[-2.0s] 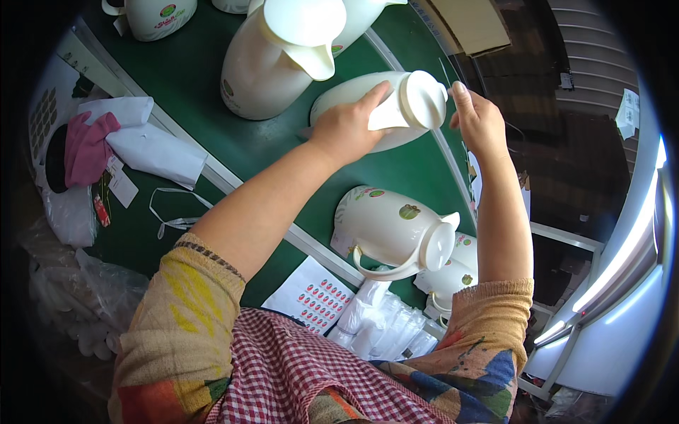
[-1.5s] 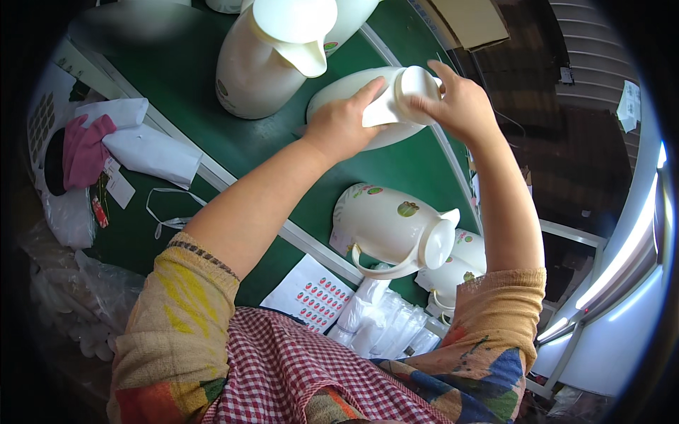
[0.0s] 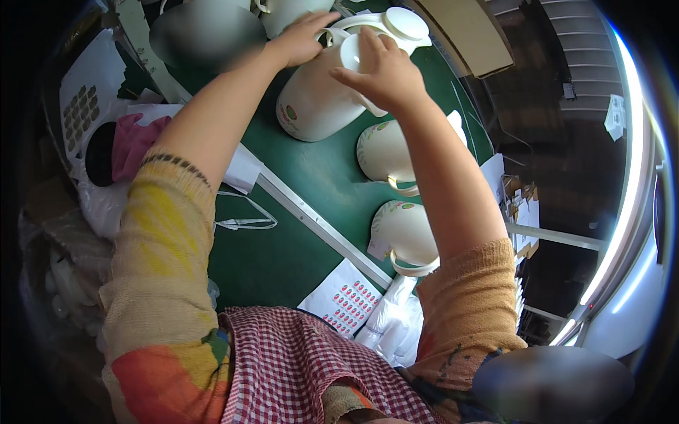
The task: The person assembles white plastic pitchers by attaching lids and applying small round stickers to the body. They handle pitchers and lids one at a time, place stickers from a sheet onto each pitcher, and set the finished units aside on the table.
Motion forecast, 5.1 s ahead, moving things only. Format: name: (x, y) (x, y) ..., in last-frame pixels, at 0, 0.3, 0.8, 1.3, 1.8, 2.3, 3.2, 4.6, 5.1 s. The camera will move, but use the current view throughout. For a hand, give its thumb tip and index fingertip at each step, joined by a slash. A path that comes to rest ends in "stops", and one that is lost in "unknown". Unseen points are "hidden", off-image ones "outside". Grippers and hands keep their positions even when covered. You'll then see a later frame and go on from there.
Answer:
white plastic pitcher: (324, 93) (341, 123) (347, 130) (352, 131) (352, 132) (355, 134) (363, 164) stops
white plastic pitcher: (382, 30) (382, 30) (382, 30) (382, 30) (382, 30) (382, 30) (382, 30) (373, 70) (376, 72)
left hand: (316, 43)/(334, 15) (333, 119)/(347, 83) (347, 135)/(342, 101) (351, 138)/(346, 101) (350, 139)/(346, 102) (352, 141)/(346, 105) (359, 120)/(355, 85) (386, 84)/(380, 53) (387, 86)/(382, 54)
right hand: (334, 77)/(362, 31) (372, 123)/(373, 68) (361, 125)/(388, 76) (405, 108)/(412, 74) (416, 123)/(419, 114) (378, 142)/(380, 86) (416, 82)/(432, 56) (424, 31)/(442, 23) (412, 53)/(420, 40)

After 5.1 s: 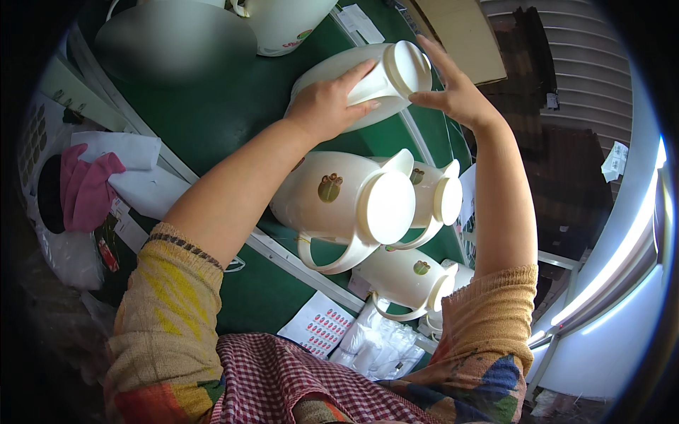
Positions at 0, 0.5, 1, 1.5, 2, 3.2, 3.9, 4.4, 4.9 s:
white plastic pitcher: (359, 86) (358, 87) (345, 100) (363, 130) hidden (421, 172) stops
left hand: (372, 107)/(369, 64) (371, 107)/(369, 66) (345, 87)/(361, 56) (351, 119)/(355, 83) (280, 319)/(276, 291) (310, 335)/(309, 321) (313, 323)/(310, 314) (316, 337)/(320, 317) (312, 335)/(313, 317)
right hand: (409, 68)/(419, 49) (394, 78)/(418, 40) (383, 95)/(390, 49) (378, 84)/(416, 55) (319, 336)/(330, 321) (327, 340)/(324, 336) (325, 362)/(328, 355) (334, 342)/(339, 329) (329, 339)/(332, 332)

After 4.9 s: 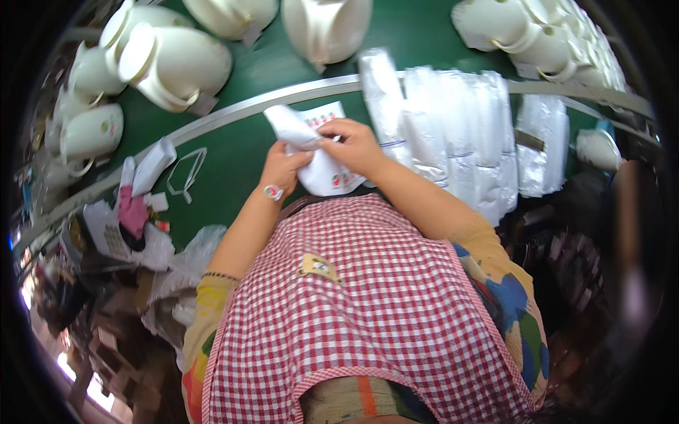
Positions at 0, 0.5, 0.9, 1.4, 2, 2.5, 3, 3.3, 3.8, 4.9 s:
white sheet of round stickers: (318, 146) (314, 143) (311, 140) (310, 135) (322, 119) (316, 138) (307, 146) (305, 138) (311, 134) (319, 106)
round red-green sticker: (273, 192) (260, 190) (253, 189) (246, 184) (280, 181) (246, 186) (220, 175) (231, 178) (253, 184) (275, 158)
round red-green sticker: hidden hidden hidden hidden (278, 167) (246, 176) (221, 164) (232, 165) (250, 170) (273, 143)
left hand: (309, 154)/(305, 136) (299, 154)/(295, 134) (291, 155)/(288, 134) (279, 147)/(278, 129) (297, 128)/(311, 122) (287, 153)/(288, 134) (267, 144)/(275, 127) (271, 130)/(275, 117) (286, 142)/(296, 117) (300, 110)/(308, 105)
right hand: (320, 145)/(317, 135) (319, 141)/(315, 137) (316, 138)/(314, 137) (324, 128)/(323, 122) (291, 179)/(280, 170) (320, 123)/(326, 80) (306, 124)/(303, 118) (315, 97)/(312, 85) (320, 134)/(318, 115) (291, 169)/(284, 163)

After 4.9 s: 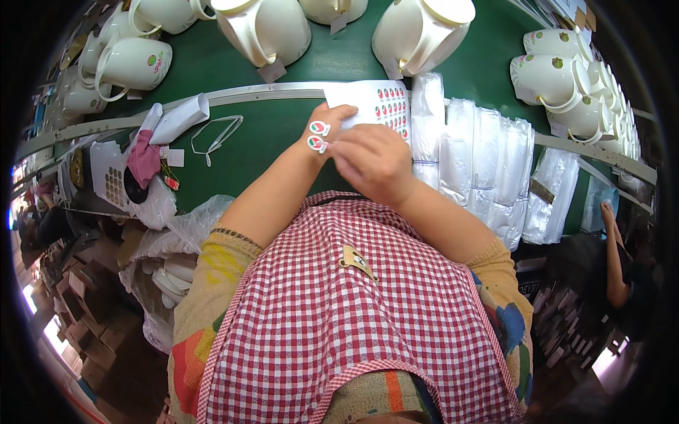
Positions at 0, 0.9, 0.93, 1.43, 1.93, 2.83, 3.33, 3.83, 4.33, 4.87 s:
white sheet of round stickers: (371, 108) (353, 145) (354, 145) (347, 140) (341, 137) (344, 136) (342, 138) (353, 134) (357, 132) (352, 124)
round red-green sticker: (316, 143) (292, 167) (292, 166) (284, 162) (275, 166) (274, 160) (272, 154) (286, 152) (288, 158) (297, 177)
round red-green sticker: (318, 128) (293, 152) (293, 151) (286, 147) (275, 152) (276, 145) (272, 140) (286, 137) (294, 144) (299, 166)
round red-green sticker: (328, 152) (284, 183) (284, 182) (277, 178) (269, 181) (270, 175) (267, 169) (277, 169) (276, 176) (289, 190)
left hand: (355, 106)/(361, 103) (337, 136)/(352, 119) (338, 136)/(353, 119) (333, 133)/(348, 114) (317, 133)/(337, 114) (316, 130)/(336, 111) (313, 126)/(331, 111) (334, 119)/(345, 107) (337, 126)/(337, 115) (335, 151)/(336, 136)
right hand: (341, 155)/(338, 147) (373, 145)/(374, 134) (374, 144)/(374, 135) (377, 135)/(373, 137) (375, 137)/(369, 122) (371, 136)/(370, 130) (383, 136)/(380, 134) (368, 128)/(366, 130) (378, 125)/(383, 114) (355, 151)/(357, 135)

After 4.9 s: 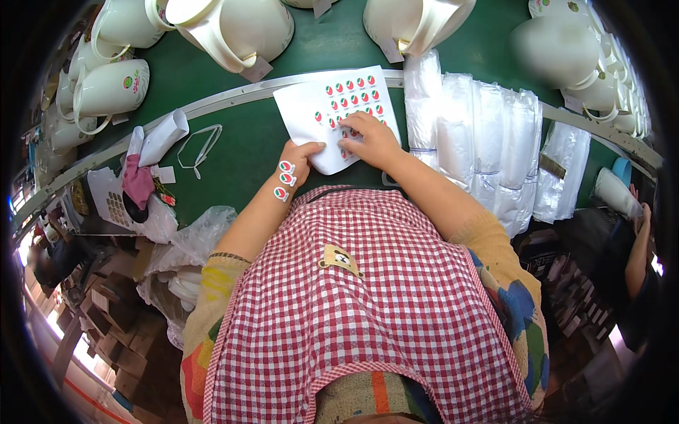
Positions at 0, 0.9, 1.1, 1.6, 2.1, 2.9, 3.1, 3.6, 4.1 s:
white plastic pitcher: (417, 23) (417, 23) (417, 23) (417, 23) outside outside outside outside outside
white sheet of round stickers: (336, 114) (327, 122) (327, 120) (360, 105) stops
round red-green sticker: (286, 178) (282, 178) (276, 180) (285, 139) outside outside outside outside (463, 62)
round red-green sticker: (286, 166) (281, 165) (275, 167) (291, 119) outside outside outside outside (478, 59)
round red-green sticker: (280, 193) (275, 193) (271, 195) (270, 162) (354, 9) (379, 1) (382, 2) (381, 1) (434, 67)
round red-green sticker: hidden (338, 126) (344, 117) (423, 109) (492, 99) (474, 29) (469, 29) (467, 31) hidden
left hand: (321, 146)/(322, 128) (317, 148)/(323, 122) (313, 148)/(318, 124) (347, 82)/(343, 59) outside outside outside outside (518, 44)/(512, 37)
right hand: (343, 143)/(342, 125) (344, 133)/(342, 131) (355, 121)/(353, 120) (431, 118)/(428, 115) (495, 109)/(494, 104) (481, 44)/(484, 40) (475, 45)/(477, 39) (471, 49)/(473, 39) (523, 2)/(518, 7)

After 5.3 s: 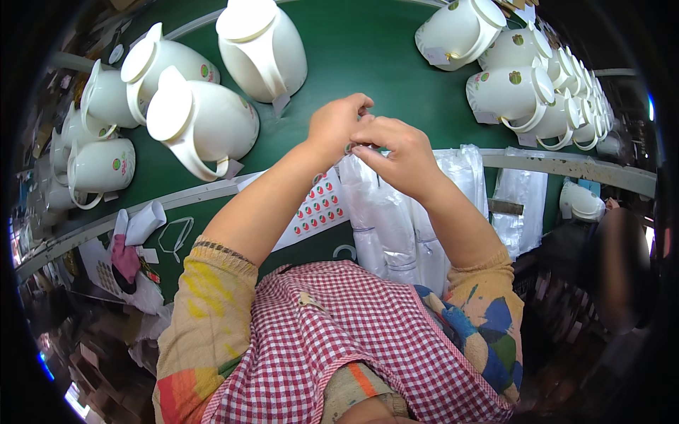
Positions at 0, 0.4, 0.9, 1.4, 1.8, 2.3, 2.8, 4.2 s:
white plastic pitcher: (262, 49) (262, 49) (309, 66) (324, 72) (327, 73) (330, 73) (331, 73) (459, 89)
round red-green sticker: hidden (297, 165) (264, 64) (287, 50) (284, 50) (285, 46) (287, 47) (331, 140)
round red-green sticker: (351, 148) (333, 152) (351, 129) (355, 102) (338, 107) (346, 100) (347, 93) hidden
round red-green sticker: hidden (285, 189) (245, 95) (268, 78) (266, 78) (267, 73) (269, 74) (311, 158)
left hand: (364, 122)/(366, 106) (305, 104)/(290, 97) (304, 13)/(312, 19) (338, 14)/(342, 15) (333, 15)/(338, 15) (335, 12)/(341, 13) (337, 13)/(342, 13) (375, 110)/(375, 106)
right hand: (360, 147)/(358, 141) (345, 150)/(346, 148) (356, 135)/(356, 134) (360, 93)/(362, 97) (340, 104)/(340, 107) (348, 93)/(350, 96) (348, 88)/(352, 89) (474, 123)/(490, 119)

